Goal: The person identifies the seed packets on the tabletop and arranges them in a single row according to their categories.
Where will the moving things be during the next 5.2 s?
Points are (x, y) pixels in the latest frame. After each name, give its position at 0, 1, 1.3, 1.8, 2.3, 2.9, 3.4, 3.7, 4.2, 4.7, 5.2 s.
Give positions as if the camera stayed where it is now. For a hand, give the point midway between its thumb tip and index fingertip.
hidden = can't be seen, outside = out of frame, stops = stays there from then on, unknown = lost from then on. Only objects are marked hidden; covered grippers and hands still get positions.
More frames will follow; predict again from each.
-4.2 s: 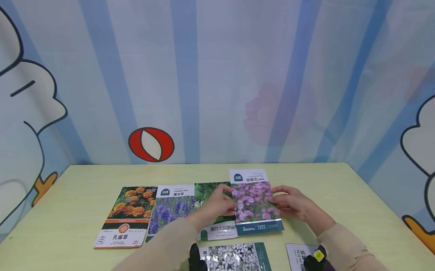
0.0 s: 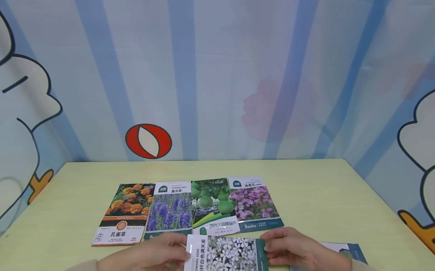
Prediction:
white flower seed packet: (226, 257) (232, 253) (235, 250) (242, 228) (247, 196) (264, 191) (279, 191) (285, 192) (291, 194) (293, 197) (291, 199)
left hand: (196, 242) (222, 214) (225, 213) (222, 198) (234, 192) (242, 183) (258, 185) (264, 187) (268, 191) stops
right hand: (257, 235) (246, 246) (246, 242) (253, 215) (251, 191) (269, 184) (286, 184) (291, 185) (297, 186) (298, 189) (303, 193)

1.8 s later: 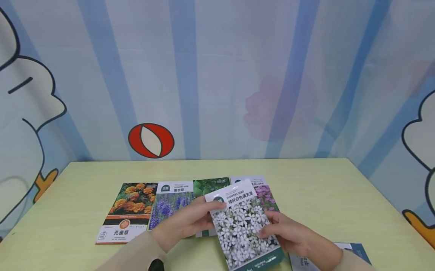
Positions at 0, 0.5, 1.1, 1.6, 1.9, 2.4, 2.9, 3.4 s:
white flower seed packet: (244, 227) (249, 194) (265, 190) (281, 190) (287, 191) (293, 193) (295, 196) (293, 198)
left hand: (224, 197) (236, 191) (244, 183) (260, 184) (266, 186) (271, 190) stops
right hand: (255, 214) (253, 190) (271, 183) (288, 183) (294, 184) (299, 186) (301, 188) (306, 192)

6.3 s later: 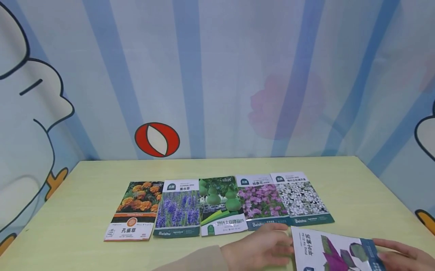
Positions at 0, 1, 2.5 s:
purple perilla leaf seed packet: (338, 257) (315, 231) hidden
left hand: (284, 227) (275, 209) unknown

